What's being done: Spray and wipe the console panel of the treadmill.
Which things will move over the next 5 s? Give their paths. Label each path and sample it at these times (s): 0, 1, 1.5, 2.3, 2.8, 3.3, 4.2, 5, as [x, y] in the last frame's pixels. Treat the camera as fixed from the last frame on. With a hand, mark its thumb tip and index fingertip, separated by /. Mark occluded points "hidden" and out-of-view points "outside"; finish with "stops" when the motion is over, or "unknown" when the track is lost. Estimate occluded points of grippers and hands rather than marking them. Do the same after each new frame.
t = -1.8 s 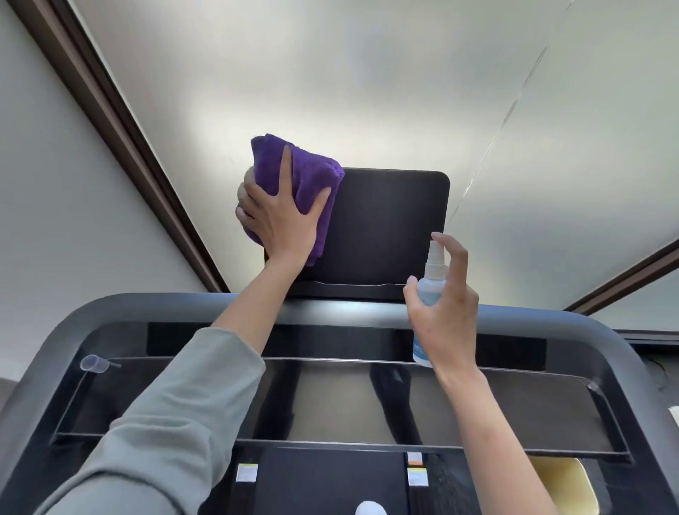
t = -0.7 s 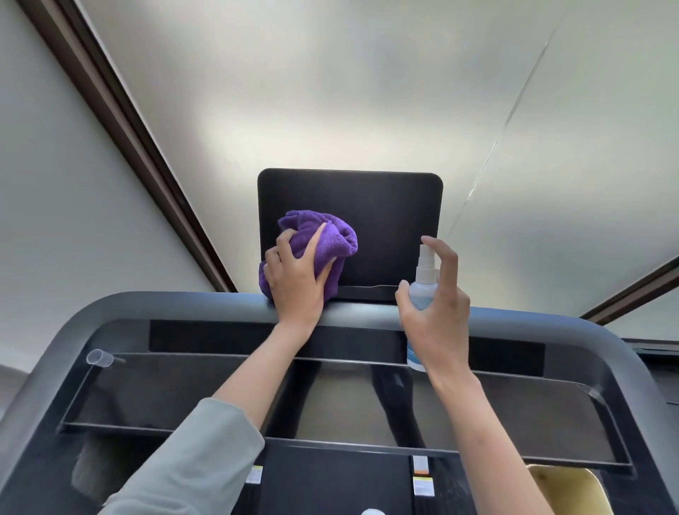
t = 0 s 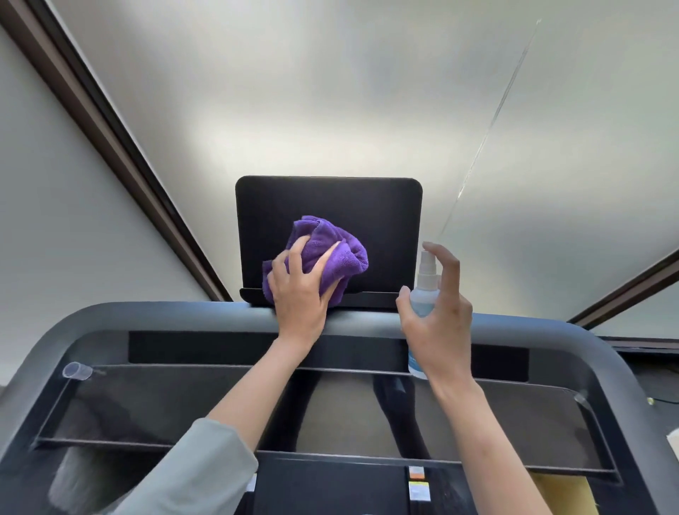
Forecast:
purple microfiber cloth: [317, 259] [370, 223] [372, 253] [387, 262] [382, 248] [381, 243] [266, 312] [265, 310]
small blue spray bottle: [424, 314] [456, 320] [484, 332] [483, 358] [480, 354] [482, 362] [439, 353] [400, 327]
left hand: [334, 271]/[330, 244] [416, 217]/[393, 189] [413, 253]/[399, 215] [395, 215]/[378, 220] [378, 205]/[363, 204] [421, 251]/[362, 213] [274, 286]/[222, 287] [259, 274]/[240, 285]
right hand: [407, 290]/[424, 249] [437, 294]/[460, 254] [464, 303]/[493, 265] [463, 328]/[489, 292] [459, 324]/[484, 286] [461, 332]/[485, 296] [419, 327]/[434, 287] [383, 305]/[392, 265]

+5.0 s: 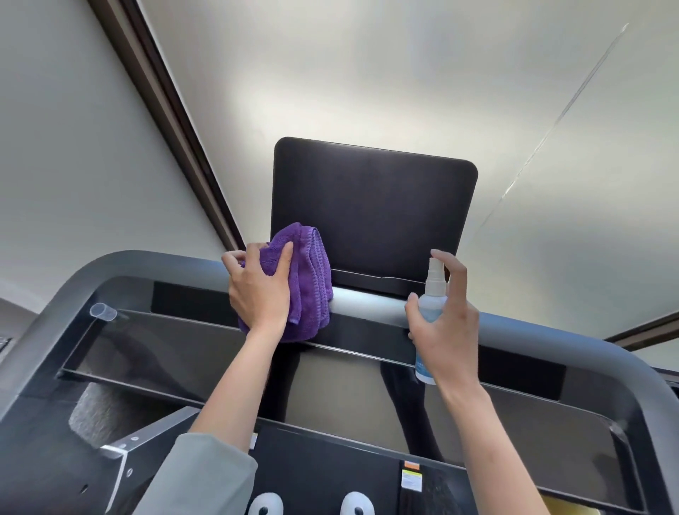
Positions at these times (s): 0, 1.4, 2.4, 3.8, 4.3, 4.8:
purple microfiber cloth: [289, 281] [362, 301] [389, 306] [119, 380] [205, 390] [154, 380]
small blue spray bottle: [431, 321] [471, 339] [498, 389] [300, 421] [467, 480] [389, 427]
left hand: [288, 244]/[266, 251] [397, 275]/[361, 271] [421, 284]/[394, 274] [135, 346]/[118, 333] [225, 358]/[207, 342] [175, 346]/[152, 335]
right hand: [414, 295]/[432, 253] [453, 310]/[478, 272] [478, 349]/[512, 313] [299, 396]/[312, 349] [468, 451]/[502, 418] [383, 397]/[409, 357]

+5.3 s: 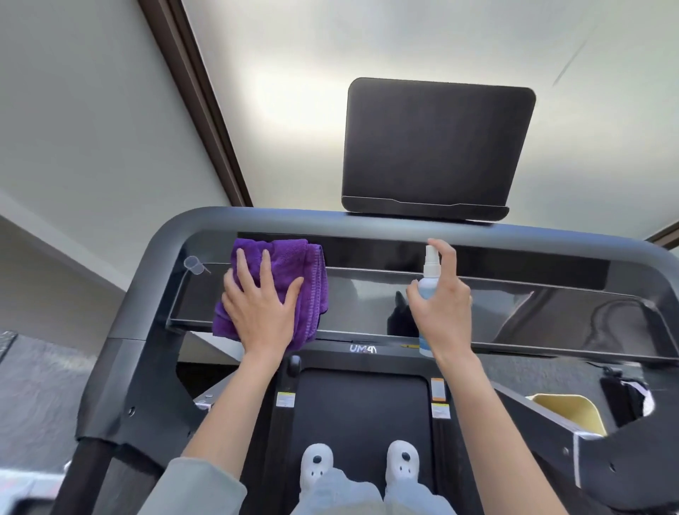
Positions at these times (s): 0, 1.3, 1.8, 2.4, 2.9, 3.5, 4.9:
purple microfiber cloth: [274, 290] [264, 290] [274, 285] [363, 284] [491, 291] [617, 302] [551, 313]
small blue spray bottle: [430, 301] [423, 310] [434, 301] [512, 304] [636, 338] outside [670, 354]
left hand: [296, 278]/[262, 256] [276, 278]/[265, 252] [294, 268]/[276, 242] [391, 266]/[362, 236] [523, 278]/[494, 242] [658, 301]/[640, 263] [609, 338]/[595, 312]
right hand: [418, 282]/[430, 241] [407, 292]/[414, 248] [420, 281]/[433, 239] [496, 286]/[514, 245] [614, 313]/[646, 279] outside [657, 327]/outside

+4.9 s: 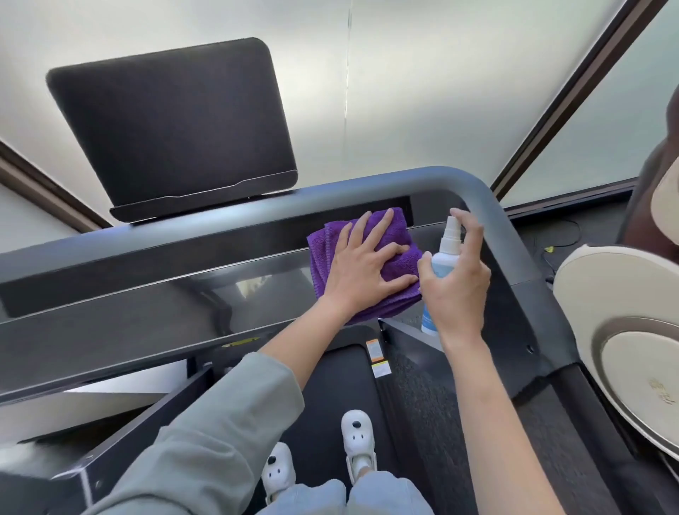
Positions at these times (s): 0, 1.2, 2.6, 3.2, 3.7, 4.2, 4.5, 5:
purple microfiber cloth: [364, 264] [34, 353] [329, 252] [415, 236] stops
small blue spray bottle: [441, 276] [194, 318] [458, 278] [531, 287] [510, 286] [549, 321] [553, 346] [542, 320]
left hand: [412, 274]/[404, 251] [72, 357]/[94, 321] [375, 258]/[381, 229] [461, 249]/[458, 194] [451, 256]/[444, 210] [453, 257]/[444, 210] [452, 257]/[446, 210] [446, 247]/[433, 231]
right hand: [429, 253]/[451, 214] [181, 294]/[179, 249] [447, 257]/[468, 219] [521, 269]/[555, 227] [504, 262]/[536, 230] [549, 299]/[600, 266] [556, 323]/[601, 294] [536, 297]/[581, 262]

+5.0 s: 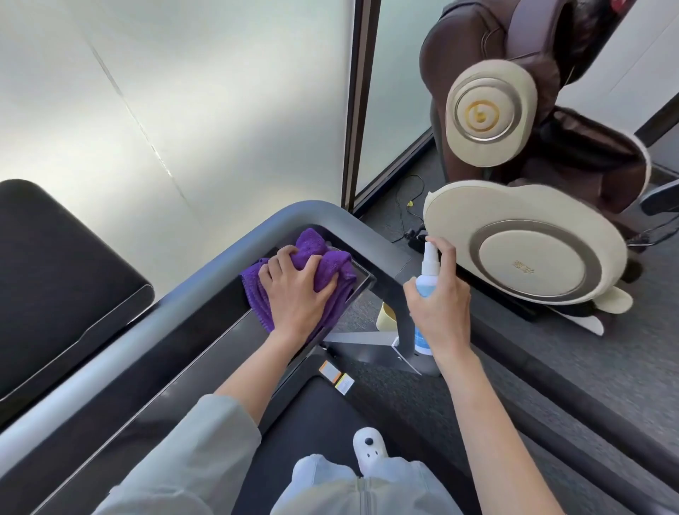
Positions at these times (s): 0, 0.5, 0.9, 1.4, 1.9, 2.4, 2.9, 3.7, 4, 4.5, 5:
purple microfiber cloth: [300, 282] [319, 224] [340, 240] [362, 257] [367, 249] [348, 245] [308, 272] [343, 244] [354, 248] [375, 257] [390, 275]
small blue spray bottle: [426, 298] [435, 303] [446, 297] [488, 292] [491, 294] [481, 285] [451, 287] [476, 290] [481, 297] [511, 317] [562, 359]
left hand: [331, 273]/[314, 265] [358, 217]/[342, 203] [372, 230]/[359, 218] [401, 253]/[383, 244] [411, 243]/[390, 236] [379, 240]/[364, 225] [342, 269]/[328, 245] [379, 235]/[362, 220] [389, 236]/[373, 221] [418, 243]/[398, 232] [427, 265]/[403, 247]
right hand: [414, 282]/[426, 242] [422, 284]/[431, 244] [433, 278]/[444, 237] [471, 272]/[493, 233] [475, 274]/[498, 236] [466, 267]/[485, 227] [434, 268]/[451, 229] [461, 271]/[482, 231] [465, 280]/[484, 241] [495, 299]/[512, 258] [538, 340]/[567, 287]

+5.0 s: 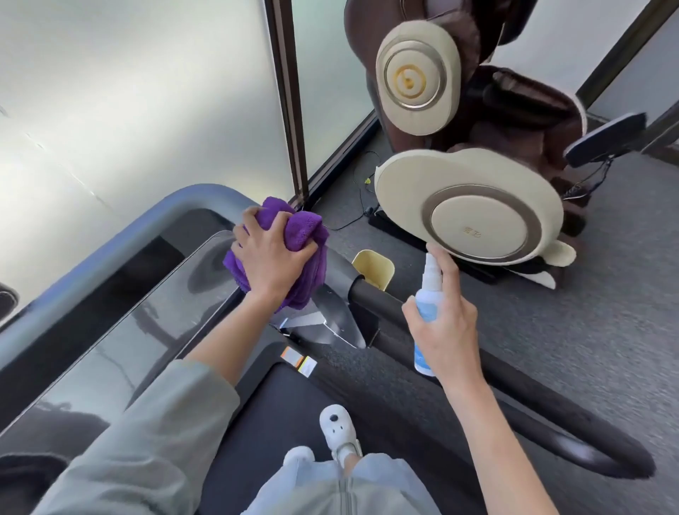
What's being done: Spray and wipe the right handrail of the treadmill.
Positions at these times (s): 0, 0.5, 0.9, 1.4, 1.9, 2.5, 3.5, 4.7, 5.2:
purple microfiber cloth: [280, 253] [282, 311] [322, 359] [367, 424] [372, 431] [429, 464] [500, 469] [542, 392] [416, 318]
small blue spray bottle: [429, 314] [455, 355] [488, 347] [475, 314] [535, 348] [599, 357] outside outside [633, 386]
left hand: [314, 238]/[293, 223] [307, 294]/[283, 270] [337, 334]/[303, 321] [369, 391]/[333, 385] [382, 398]/[344, 385] [431, 429]/[397, 419] [498, 437]/[462, 434] [554, 364]/[503, 366] [425, 299]/[379, 295]
right hand: [411, 300]/[427, 244] [431, 335]/[437, 279] [462, 340]/[441, 292] [459, 315]/[433, 280] [513, 342]/[495, 304] [573, 354]/[565, 321] [666, 424]/[660, 399] [663, 420]/[665, 386] [591, 385]/[588, 349]

